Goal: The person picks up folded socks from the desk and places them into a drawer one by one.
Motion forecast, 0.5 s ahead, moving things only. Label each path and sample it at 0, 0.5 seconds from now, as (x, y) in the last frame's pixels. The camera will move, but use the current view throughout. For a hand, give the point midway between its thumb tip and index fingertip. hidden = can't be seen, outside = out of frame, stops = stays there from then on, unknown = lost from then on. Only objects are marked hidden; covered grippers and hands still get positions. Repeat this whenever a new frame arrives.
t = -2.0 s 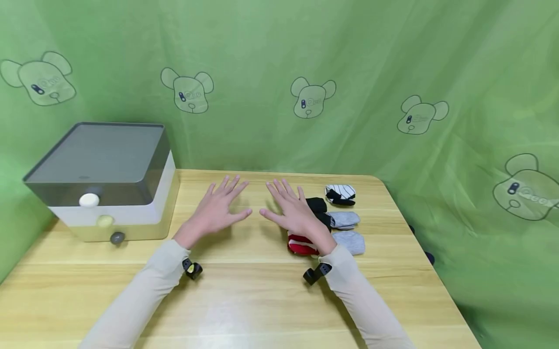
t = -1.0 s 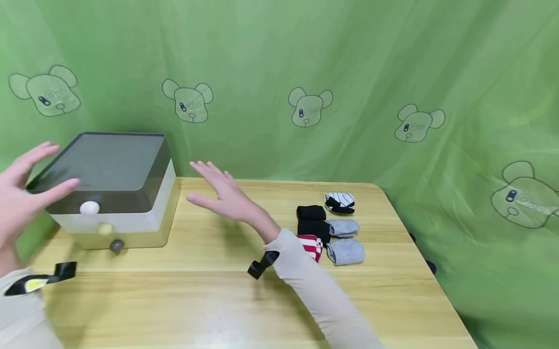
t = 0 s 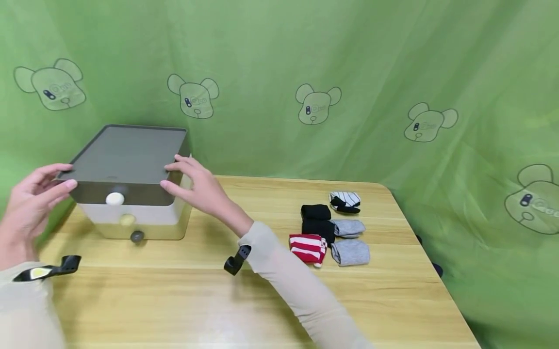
three-tier drawer box: (130, 182) (180, 175)
gray drawer with white knob: (117, 193) (175, 183)
white drawer with yellow knob: (128, 214) (179, 204)
left hand: (90, 176) (152, 167)
right hand: (180, 176) (233, 167)

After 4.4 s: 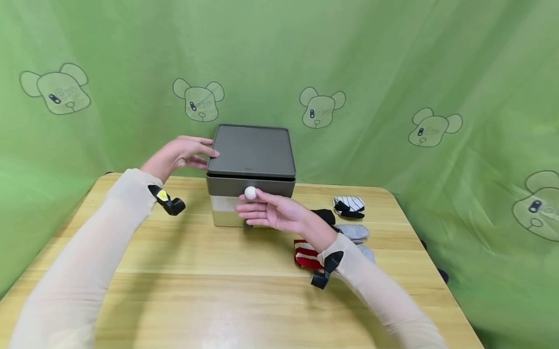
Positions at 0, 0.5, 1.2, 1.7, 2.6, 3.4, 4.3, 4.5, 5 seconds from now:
gray drawer with white knob: (251, 187) (252, 196) (252, 218) (248, 230) stops
red and white striped socks: (307, 255) (307, 255) (307, 255) (307, 255) (307, 255) (307, 255) (311, 265) (313, 263) (325, 227)
right hand: (262, 194) (264, 206) (264, 227) (259, 239) (266, 266) (325, 243) (323, 259) (325, 257) (342, 216)

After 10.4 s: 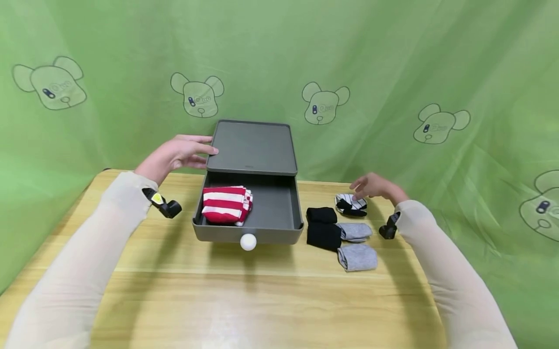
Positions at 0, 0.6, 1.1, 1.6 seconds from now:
black and white striped socks: (351, 206) (351, 206) (352, 205) (356, 192)

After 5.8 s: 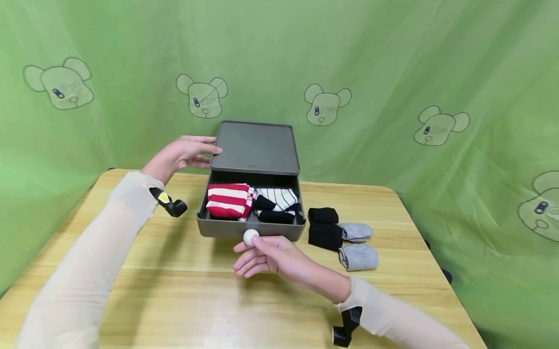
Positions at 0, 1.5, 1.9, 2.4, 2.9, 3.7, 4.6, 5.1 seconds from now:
gray drawer with white knob: (251, 228) (255, 182) stops
white drawer with yellow knob: hidden (243, 200) (243, 200) (243, 200) (254, 207) (252, 231) (251, 238) (251, 237)
right hand: (255, 244) (265, 192) (265, 198) (264, 208) (263, 212) (261, 248) (263, 262) (280, 273)

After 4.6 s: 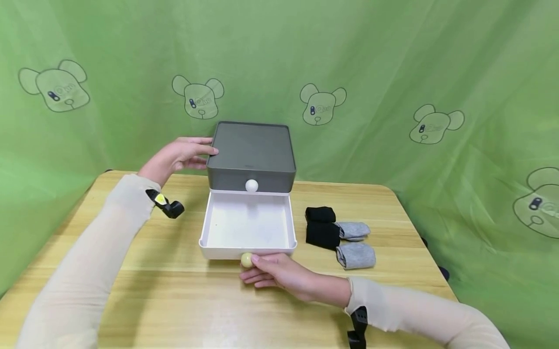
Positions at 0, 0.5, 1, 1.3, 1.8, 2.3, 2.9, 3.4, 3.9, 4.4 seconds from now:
folded black socks: (320, 214) (320, 214) (320, 214) (320, 214) (320, 214) (319, 212) (318, 205) (317, 204) (279, 210) (244, 216)
right hand: (261, 261) (277, 272) (329, 195) (331, 203) (331, 212) (330, 210) (330, 202) (329, 201) (295, 205) (263, 212)

